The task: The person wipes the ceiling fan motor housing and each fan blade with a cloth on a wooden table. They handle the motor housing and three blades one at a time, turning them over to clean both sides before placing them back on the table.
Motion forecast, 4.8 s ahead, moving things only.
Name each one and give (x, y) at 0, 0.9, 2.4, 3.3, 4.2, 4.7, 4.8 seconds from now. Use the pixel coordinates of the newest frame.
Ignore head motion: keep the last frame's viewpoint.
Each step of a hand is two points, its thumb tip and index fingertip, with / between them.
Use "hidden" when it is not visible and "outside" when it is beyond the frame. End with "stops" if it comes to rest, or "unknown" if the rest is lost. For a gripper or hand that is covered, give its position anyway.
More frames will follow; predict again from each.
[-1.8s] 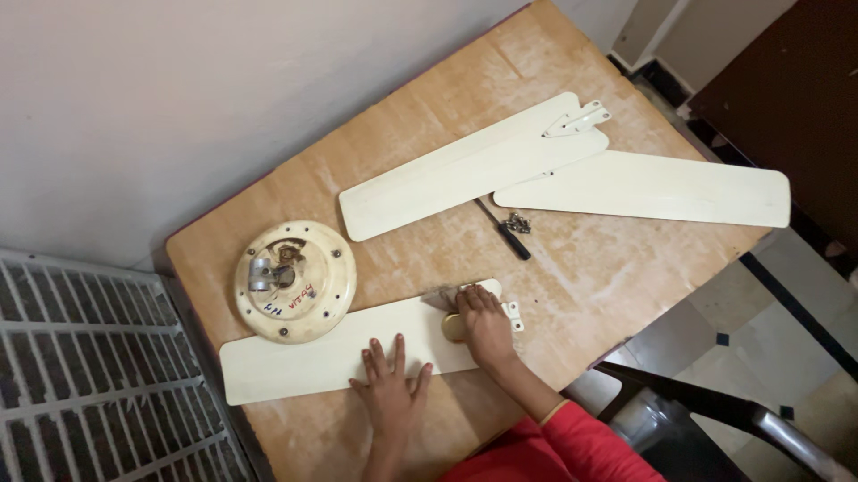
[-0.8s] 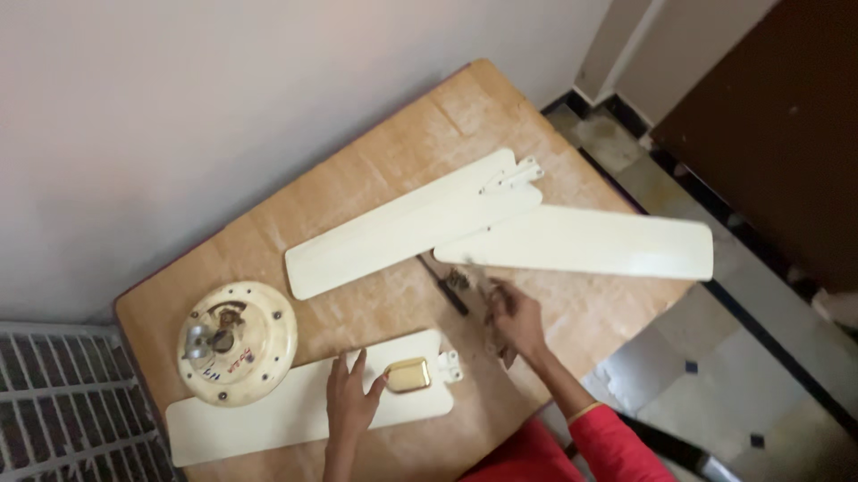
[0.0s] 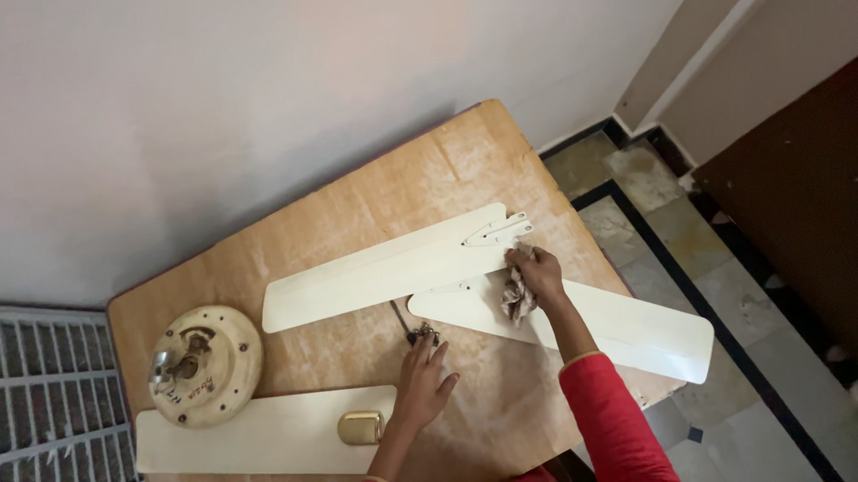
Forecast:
small greyish cleaning cloth: (517, 295) (458, 303) (332, 407) (301, 347) (287, 361) (282, 454) (277, 451)
cream fan blade with gold ornament: (390, 269) (396, 195) (385, 308) (363, 308) (346, 307) stops
left hand: (455, 376)/(443, 343) (391, 377)/(372, 337) (289, 414)/(292, 400) (277, 437)/(276, 427) (306, 444)/(252, 433) (306, 454)/(247, 433) (307, 454)/(241, 434)
right hand: (512, 253)/(514, 259) (459, 281)/(468, 288) (325, 411)/(321, 401) (306, 345)/(304, 313) (285, 371)/(287, 337) (299, 459)/(272, 456) (302, 453)/(279, 448)

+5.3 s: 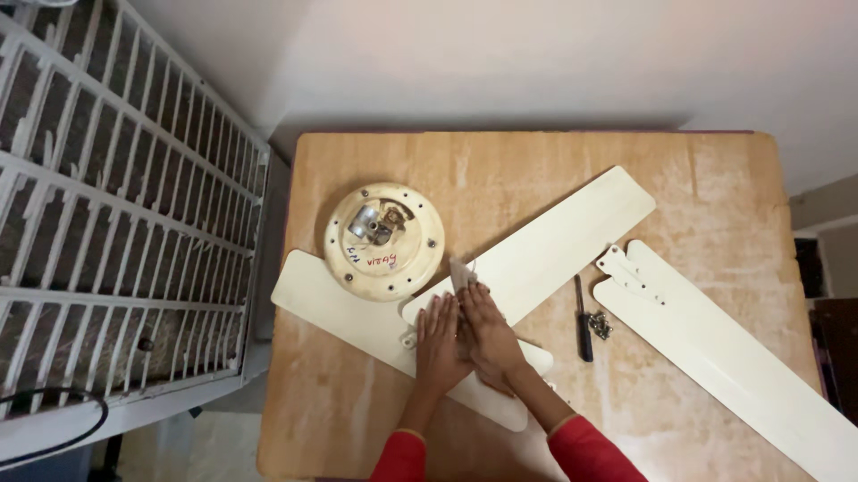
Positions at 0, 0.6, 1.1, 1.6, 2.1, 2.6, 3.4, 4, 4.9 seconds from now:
small greyish cleaning cloth: (463, 285) (586, 214) (502, 274) (484, 262) (568, 199) (613, 215) (603, 237) (611, 196) (623, 196)
left hand: (483, 356)/(452, 298) (484, 352)/(454, 302) (478, 354)/(450, 309) (494, 348)/(463, 299) (505, 332)/(481, 287) (511, 330)/(495, 287) stops
right hand: (467, 324)/(465, 290) (565, 230)/(585, 211) (497, 298)/(503, 274) (485, 296)/(488, 267) (557, 219)/(573, 197) (581, 212)/(628, 213) (563, 228)/(623, 232) (581, 197)/(624, 192) (592, 196)/(634, 194)

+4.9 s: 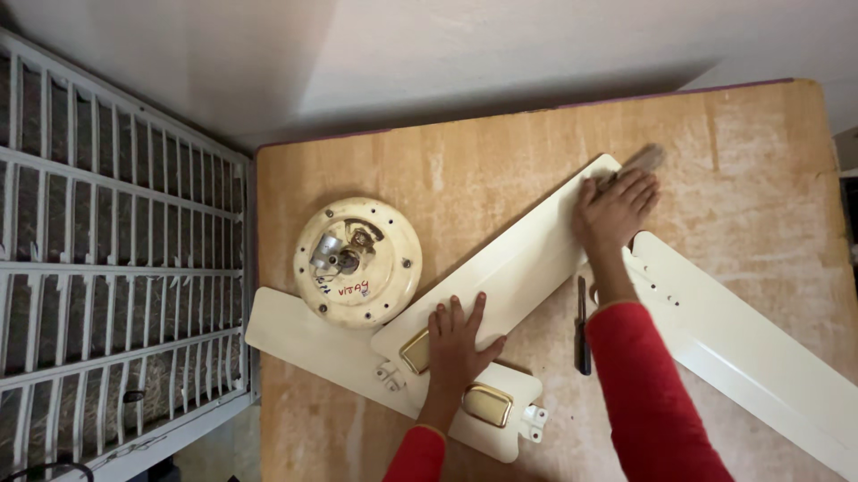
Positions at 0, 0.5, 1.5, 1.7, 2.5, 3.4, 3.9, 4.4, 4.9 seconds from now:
small greyish cleaning cloth: (627, 173) (538, 261) (576, 227) (518, 246) (635, 162) (519, 272) (554, 247) (518, 274) (564, 240)
right hand: (589, 178)/(642, 167) (500, 279)/(549, 257) (552, 248)/(584, 224) (504, 271)/(526, 239) (606, 177)/(648, 156) (496, 299)/(529, 269) (529, 273)/(563, 245) (498, 303)/(525, 271) (542, 262)/(572, 237)

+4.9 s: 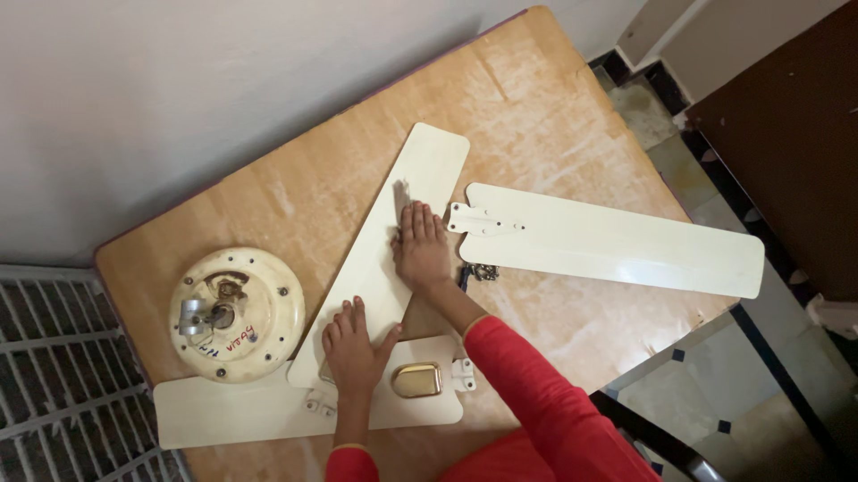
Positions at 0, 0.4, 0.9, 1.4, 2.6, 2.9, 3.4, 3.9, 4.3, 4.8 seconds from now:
small greyish cleaning cloth: (404, 214) (386, 253) (399, 219) (381, 264) (345, 271) (389, 304) (404, 302) (403, 289) (392, 328) (373, 312)
cream fan blade with gold ornament: (383, 257) (382, 256) (381, 255) (382, 259) (381, 260) (381, 264) (382, 263) (373, 217) (357, 156) (312, 183)
left hand: (398, 327)/(356, 298) (392, 329)/(354, 296) (392, 325)/(353, 298) (381, 321)/(354, 298) (386, 325)/(351, 301) (389, 332)/(350, 302) (401, 354)/(360, 313) (384, 383)/(355, 330) (372, 383)/(359, 337) (390, 365)/(370, 325)
right hand: (395, 241)/(409, 208) (378, 281)/(391, 245) (393, 246)/(405, 213) (376, 294)/(388, 256) (358, 299)/(352, 267) (402, 310)/(391, 297) (402, 276)/(403, 283) (393, 250)/(394, 244) (378, 274)/(379, 273) (377, 348)/(368, 313)

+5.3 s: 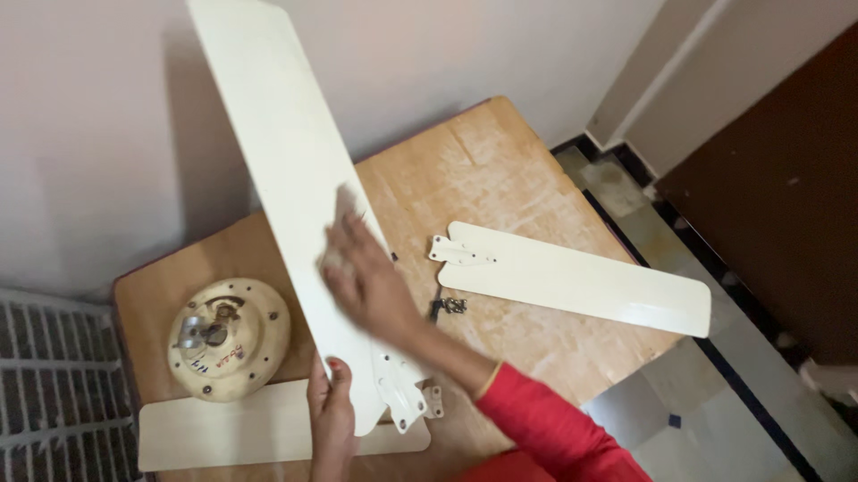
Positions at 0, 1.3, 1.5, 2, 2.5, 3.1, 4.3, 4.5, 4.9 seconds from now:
small greyish cleaning cloth: (345, 232) (313, 306) (326, 322) (361, 239) (314, 253) (301, 323) (332, 218) (320, 316) (347, 246)
cream fan blade with gold ornament: (306, 208) (315, 227) (314, 215) (332, 220) (340, 214) (315, 219) (349, 227) (337, 228) (370, 223)
left hand: (335, 360)/(335, 335) (311, 359)/(333, 347) (305, 367)/(319, 344) (319, 377)/(341, 362) (329, 376)/(342, 356) (311, 385)/(324, 395) (325, 378)/(342, 355) (317, 372)/(333, 353) (340, 387)/(354, 365)
right hand: (328, 270)/(331, 227) (323, 362)/(304, 308) (328, 382)/(314, 331) (355, 263)/(355, 207) (313, 295)/(297, 242) (320, 378)/(289, 341) (334, 267)/(319, 220) (334, 367)/(307, 323) (353, 293)/(335, 252)

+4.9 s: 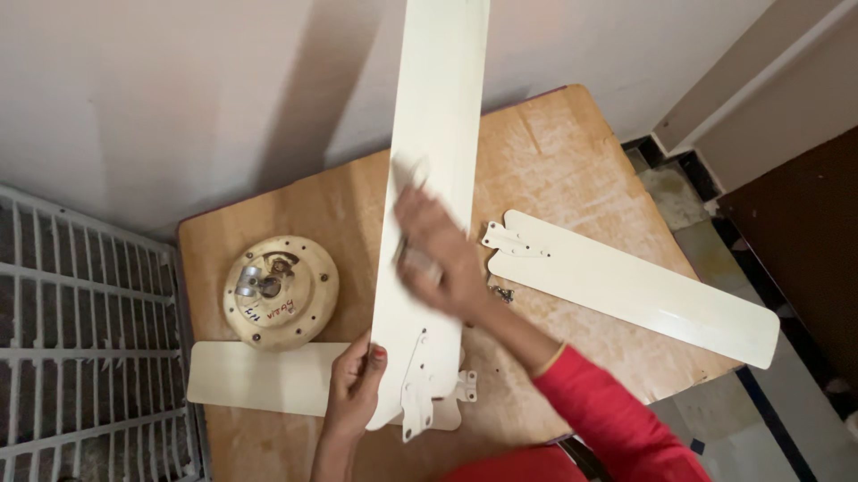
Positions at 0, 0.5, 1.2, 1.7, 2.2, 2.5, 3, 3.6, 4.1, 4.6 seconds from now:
small greyish cleaning cloth: (413, 214) (414, 315) (358, 351) (373, 294) (441, 209) (375, 301) (402, 302) (462, 294) (504, 296) (532, 240)
cream fan blade with gold ornament: (432, 194) (295, 190) (308, 189) (397, 201) (417, 205) (408, 191) (444, 184) (470, 146) (492, 150) (474, 154)
left hand: (381, 352)/(395, 333) (313, 340)/(328, 322) (317, 345)/(338, 334) (370, 351)/(379, 358) (378, 366)/(391, 344) (369, 359)/(384, 352) (387, 342)/(400, 344) (414, 314)/(426, 309) (434, 318)/(443, 306) (414, 320)/(423, 302)
right hand: (412, 262)/(402, 219) (409, 347)/(402, 301) (372, 405)/(349, 376) (372, 335)/(357, 300) (427, 256)/(424, 215) (391, 362)/(373, 330) (415, 347)/(403, 312) (467, 341)/(464, 294) (503, 340)/(496, 303) (517, 281)/(530, 228)

